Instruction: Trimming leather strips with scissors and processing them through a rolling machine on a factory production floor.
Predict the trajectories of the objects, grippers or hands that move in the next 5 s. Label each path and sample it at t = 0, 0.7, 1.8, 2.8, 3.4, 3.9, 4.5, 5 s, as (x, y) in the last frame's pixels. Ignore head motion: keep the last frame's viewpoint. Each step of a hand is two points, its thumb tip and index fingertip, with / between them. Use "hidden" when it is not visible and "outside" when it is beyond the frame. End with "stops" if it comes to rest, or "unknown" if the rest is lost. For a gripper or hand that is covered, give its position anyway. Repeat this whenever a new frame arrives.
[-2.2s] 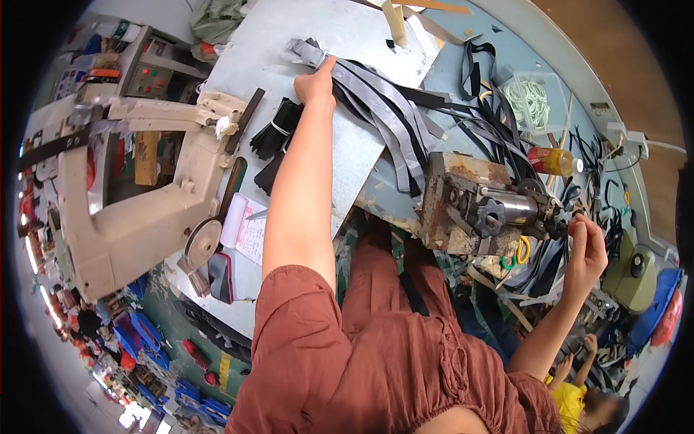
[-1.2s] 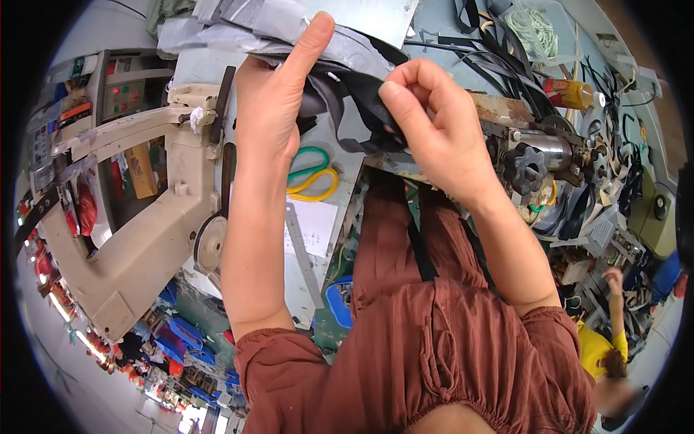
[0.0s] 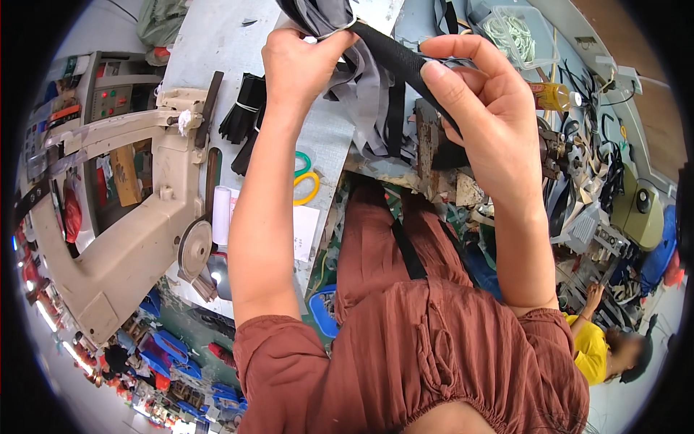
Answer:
banded bundle of grey and black strips: (349, 60) (304, 71) (315, 103) (328, 102) (333, 95) (340, 89) (337, 98) (330, 106)
small bunch of black leather strips: (418, 74) (360, 73) (367, 68) (382, 79) (380, 77) (383, 68) (374, 81) (389, 77)
left hand: (350, 30)/(331, 31) (309, 44)/(302, 47) (313, 93)/(305, 70) (339, 109)/(329, 76) (340, 105)/(333, 79) (351, 100)/(340, 80) (345, 111)/(337, 88) (342, 91)/(326, 74)
right hand: (432, 72)/(427, 60) (357, 89)/(364, 75) (346, 102)/(345, 86) (368, 102)/(368, 92) (365, 104)/(370, 99) (373, 97)/(379, 96) (370, 108)/(371, 104) (363, 109)/(378, 98)

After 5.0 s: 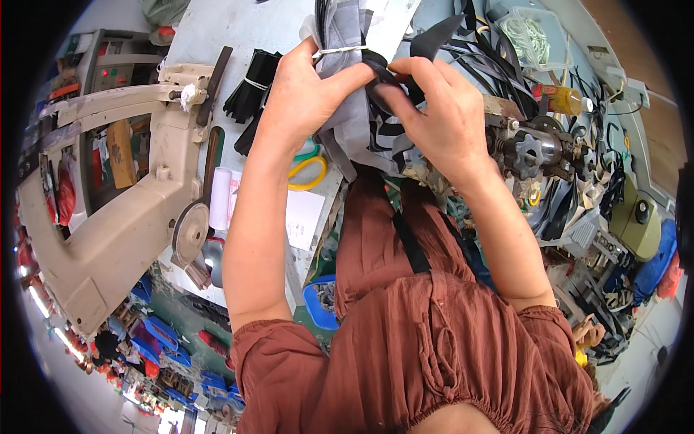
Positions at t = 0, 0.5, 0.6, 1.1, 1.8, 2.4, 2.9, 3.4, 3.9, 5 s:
banded bundle of grey and black strips: (347, 87) (355, 44) (360, 43) (360, 57) stops
small bunch of black leather strips: (418, 60) (446, 124) (463, 124) (459, 168) (491, 353) (535, 388) (554, 353) (483, 424) (484, 345) (525, 329)
green and yellow handled scissors: (531, 193) (531, 193) (531, 193) (531, 193) (531, 193) hidden hidden (532, 192) (547, 192) (507, 315)
left hand: (366, 70)/(348, 52) outside outside (439, 215)/(443, 175) (497, 376)/(516, 355) (529, 378)/(536, 362) (553, 359)/(566, 319) outside/(492, 418) (484, 352)/(490, 324) (532, 324)/(527, 320)
right hand: (387, 90)/(404, 80) (437, 144)/(448, 149) (456, 153)/(469, 144) (447, 208)/(455, 197) (510, 345)/(527, 331) (555, 388)/(560, 386) (566, 356)/(571, 346) (529, 195)/(532, 189) (550, 199)/(551, 195) (507, 349)/(505, 321)

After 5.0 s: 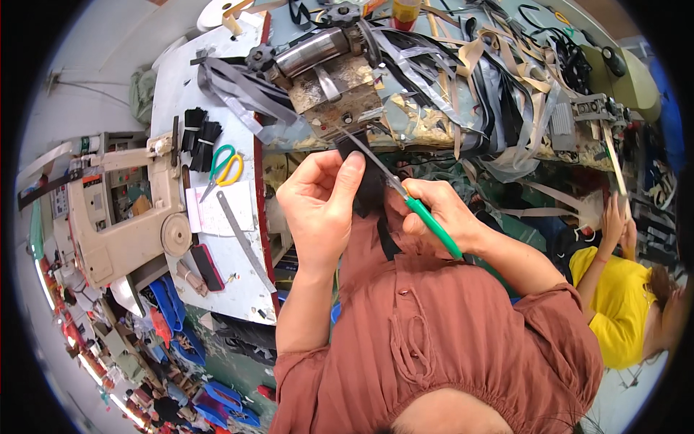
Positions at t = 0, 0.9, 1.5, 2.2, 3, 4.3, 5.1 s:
small bunch of black leather strips: (363, 174) (356, 196) (363, 184) (344, 220) (346, 231) (197, 249) (238, 231)
green and yellow handled scissors: (412, 204) (402, 178) (406, 223) (405, 110) (411, 116) stops
long grey strip: hidden hidden hidden hidden outside (242, 78) (242, 78)
left hand: (356, 158)/(353, 160) (346, 194)/(342, 172) (357, 176)/(353, 171) (351, 208)/(341, 204) (325, 221)/(330, 208) (202, 341)/(187, 230) (237, 248)/(237, 202)
right hand: (395, 229)/(412, 211) (365, 207)/(377, 178) (412, 256)/(413, 219) (408, 110)/(420, 107) outside (224, 247)/(215, 242) (258, 234)/(258, 228)

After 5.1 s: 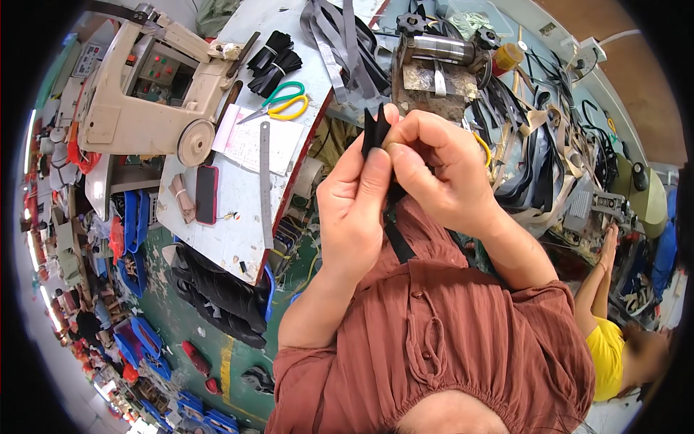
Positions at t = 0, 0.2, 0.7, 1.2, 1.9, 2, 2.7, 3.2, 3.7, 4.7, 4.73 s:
small bunch of black leather strips: (375, 139) (377, 135) (390, 140) (378, 143) (378, 129) (373, 129) (386, 110) (407, 117) (427, 161) stops
black leather strip: hidden hidden hidden hidden hidden (404, 125) (487, 197) (449, 146) stops
small metal folding guide: (439, 80) (439, 80) (439, 80) (439, 80) (439, 80) (439, 80) (439, 80) (436, 100) (449, 115) (451, 131) (450, 131)
left hand: (376, 153)/(388, 114) (376, 149)/(391, 112) (390, 162)/(390, 117) (373, 142)/(395, 139) (380, 138)/(390, 122) (364, 126)/(376, 114) (401, 97)/(398, 105) (432, 117)/(432, 116) (448, 154)/(445, 147) (450, 155)/(447, 159) (450, 156)/(448, 162)
right hand: (396, 153)/(400, 149) (396, 151)/(399, 146) (406, 153)/(408, 145) (399, 155)/(403, 151) (394, 139)/(397, 132) (415, 133)/(414, 124) (495, 205)/(496, 202) (454, 136)/(455, 142) (459, 119)/(455, 125) (467, 103)/(460, 116) (465, 102)/(459, 115)

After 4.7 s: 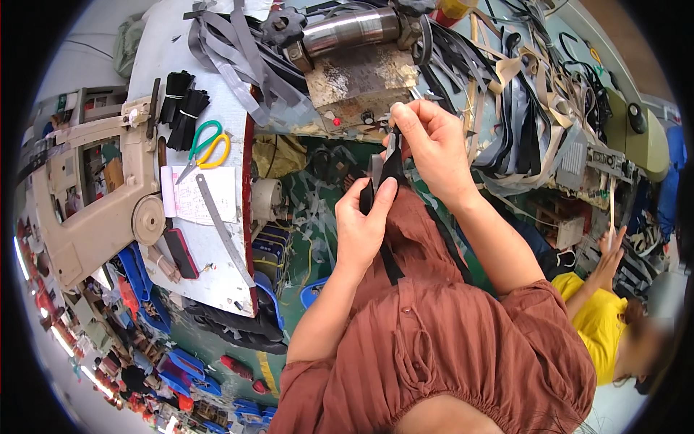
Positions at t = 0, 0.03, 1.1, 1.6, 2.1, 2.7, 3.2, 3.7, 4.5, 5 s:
small bunch of black leather strips: (367, 199) (367, 197) (368, 173) (348, 118) (339, 141) (355, 182) (281, 172) (324, 137) (349, 228) (346, 244)
black leather strip: (391, 168) (390, 166) (364, 108) hidden hidden hidden hidden hidden hidden hidden
black leather strip: hidden hidden hidden hidden hidden hidden (434, 163) (394, 161) (370, 181) (380, 207)
small metal folding guide: (380, 161) (379, 159) (352, 78) (352, 78) (352, 78) (352, 78) (352, 78) (356, 104) (361, 164) (377, 197)
left hand: (388, 183)/(390, 182) (390, 183)/(393, 182) (379, 154)/(395, 158) (358, 107)/(374, 107) (300, 135)/(352, 91) (319, 184)/(342, 117) (296, 140)/(318, 122) (354, 121)/(359, 121) (370, 205)/(369, 204) (375, 221)/(368, 226)
right hand: (395, 109)/(392, 126) (394, 108)/(391, 124) outside/(371, 12) outside (366, 160)/(373, 134) (367, 204)/(375, 176) (459, 150)/(456, 143) (392, 154)/(396, 153) (374, 166)/(370, 181) (399, 151)/(391, 168)

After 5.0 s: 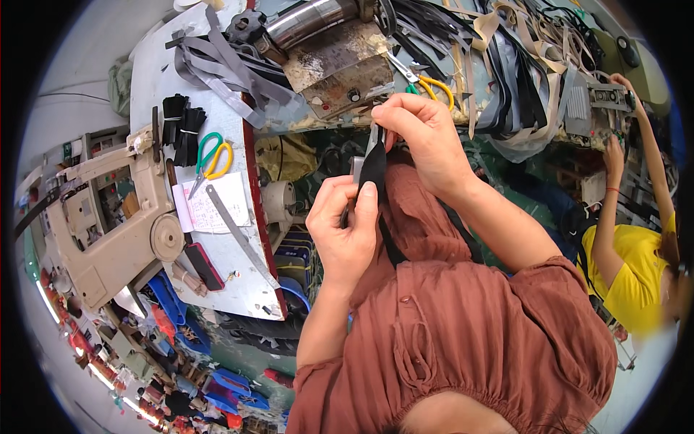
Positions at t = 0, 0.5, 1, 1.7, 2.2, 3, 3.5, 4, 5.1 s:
small bunch of black leather strips: (347, 215) (345, 193) (319, 89) (339, 115) (338, 125) (342, 153) (347, 135) (351, 123) (313, 96)
black leather strip: (373, 168) (375, 159) (331, 66) (337, 68) hidden hidden hidden hidden hidden
small metal folding guide: (364, 155) (369, 139) (321, 55) stops
left hand: (372, 185)/(367, 193) (369, 172)/(375, 178) (332, 69)/(354, 81) (347, 91)/(366, 94) (321, 98)/(356, 93) (260, 153)/(323, 88) (351, 166)/(340, 152) (342, 154)/(341, 142) (330, 72)/(329, 81)
right hand: (377, 107)/(375, 126) (375, 98)/(377, 113) (400, 64)/(401, 63) (301, 6)/(318, 16) outside (361, 159)/(360, 149) (370, 148)/(368, 143) (359, 146)/(370, 131) (450, 153)/(452, 147)

